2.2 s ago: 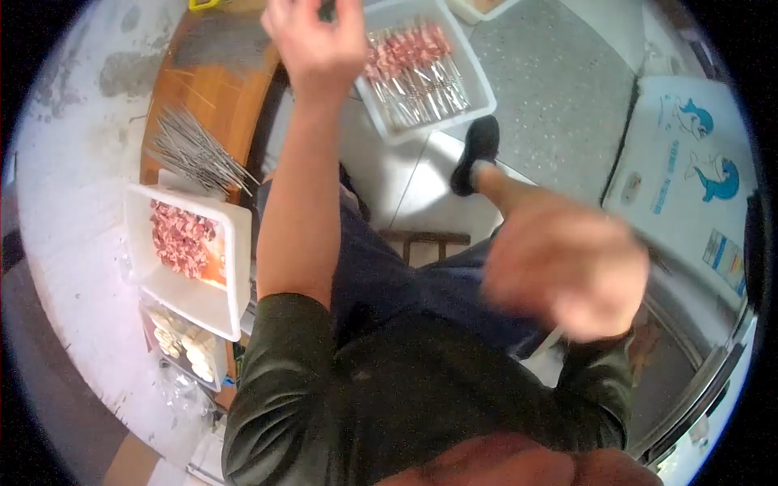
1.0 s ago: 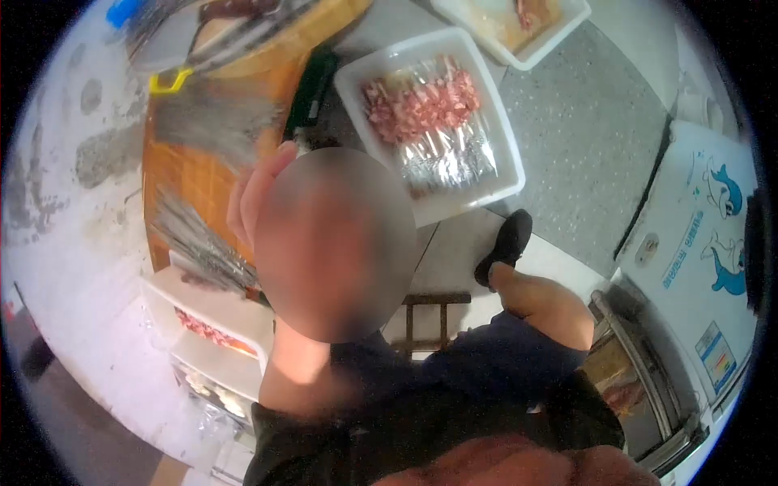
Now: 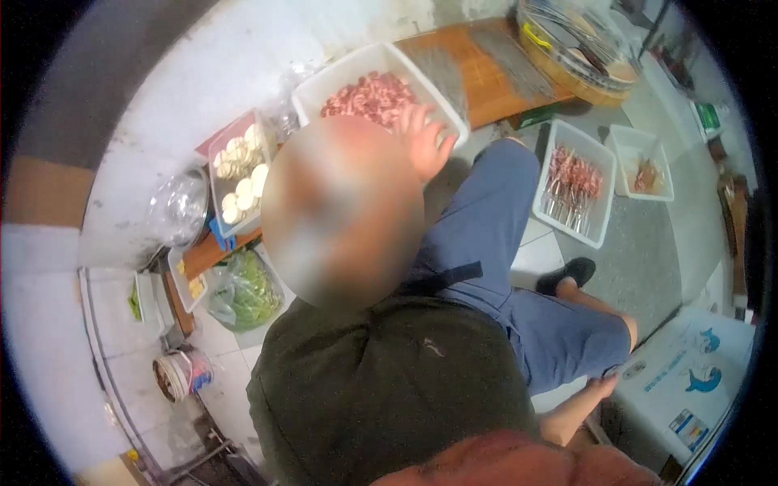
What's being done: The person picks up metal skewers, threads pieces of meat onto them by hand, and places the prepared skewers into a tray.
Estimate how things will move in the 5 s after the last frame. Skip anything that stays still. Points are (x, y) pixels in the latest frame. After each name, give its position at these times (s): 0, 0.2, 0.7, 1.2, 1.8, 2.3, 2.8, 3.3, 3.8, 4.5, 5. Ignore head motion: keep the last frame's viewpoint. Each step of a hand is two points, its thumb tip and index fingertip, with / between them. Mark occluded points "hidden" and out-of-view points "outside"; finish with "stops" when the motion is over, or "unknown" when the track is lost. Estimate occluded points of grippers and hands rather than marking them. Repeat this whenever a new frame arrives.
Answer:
left hand: (452, 139)/(442, 129) (425, 170)/(417, 152) (417, 149)/(411, 128) (425, 38)/(418, 38) (395, 87)/(389, 91) (399, 110)/(394, 115) (407, 108)/(400, 109) (398, 110)/(390, 110) (409, 114)/(401, 117) (461, 91)/(451, 89) (442, 95)/(434, 95)
right hand: (615, 371)/(607, 368) (644, 362)/(633, 364) (688, 285)/(688, 284) (660, 236)/(662, 236) (649, 220)/(652, 220) (647, 214)/(650, 210) unknown

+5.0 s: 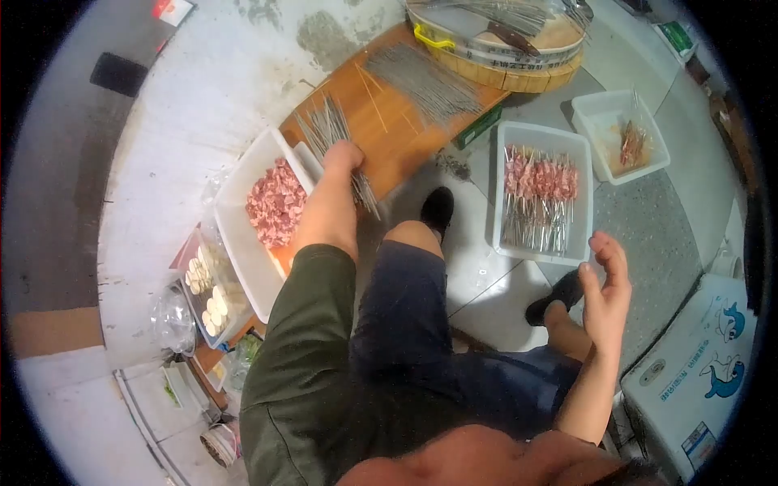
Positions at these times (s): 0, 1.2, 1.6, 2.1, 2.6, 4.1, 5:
bunch of metal skewers: (344, 160) (343, 113) (540, 119) (623, 129) (625, 195) (572, 251) (498, 325)
left hand: (354, 155)/(348, 156) (344, 102)/(350, 105) (557, 146)/(562, 142) (620, 235)/(619, 229) (589, 253)/(594, 237) (261, 228)/(269, 230) (305, 224)/(304, 232)
right hand: (586, 269)/(593, 244) (552, 253)/(559, 229) (581, 240)/(546, 225) (629, 238)/(604, 222) (616, 234)/(599, 214) (566, 254)/(564, 262) (491, 333)/(485, 332)

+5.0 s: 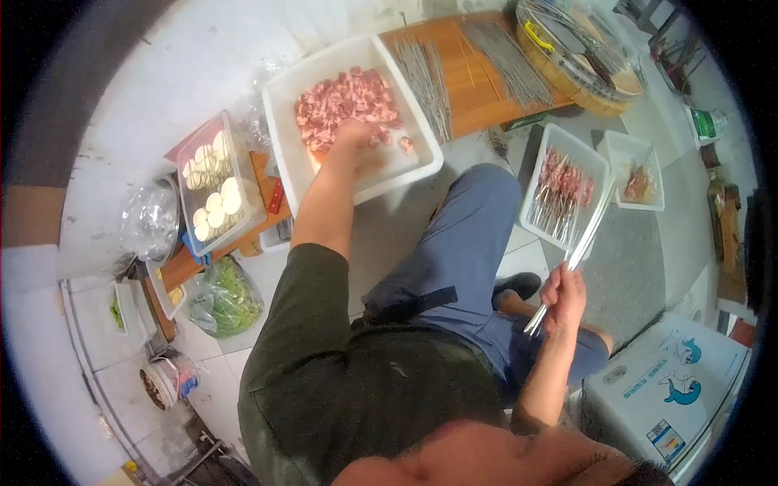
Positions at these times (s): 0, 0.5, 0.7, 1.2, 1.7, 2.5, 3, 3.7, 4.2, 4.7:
bunch of metal skewers: (574, 259) (537, 268) (522, 250) (485, 208) (528, 187) (448, 160) (440, 151) (434, 146) stops
piece of raw meat: hidden hidden hidden (342, 124) (370, 114) (350, 100) (345, 92) stops
left hand: (380, 133)/(372, 141) (378, 122)/(379, 126) (362, 105)/(363, 106) (329, 101)/(338, 97) (356, 91)/(362, 88) (359, 105)/(355, 97) (337, 91)/(348, 88) stops
right hand: (567, 264)/(560, 264) (529, 283)/(523, 285) (512, 273)/(507, 274) (485, 238)/(485, 245) (531, 215)/(531, 223) (455, 183)/(457, 185) (451, 181)/(456, 185) (444, 168)/(445, 169) (440, 177)/(442, 175) (436, 174)/(438, 174)

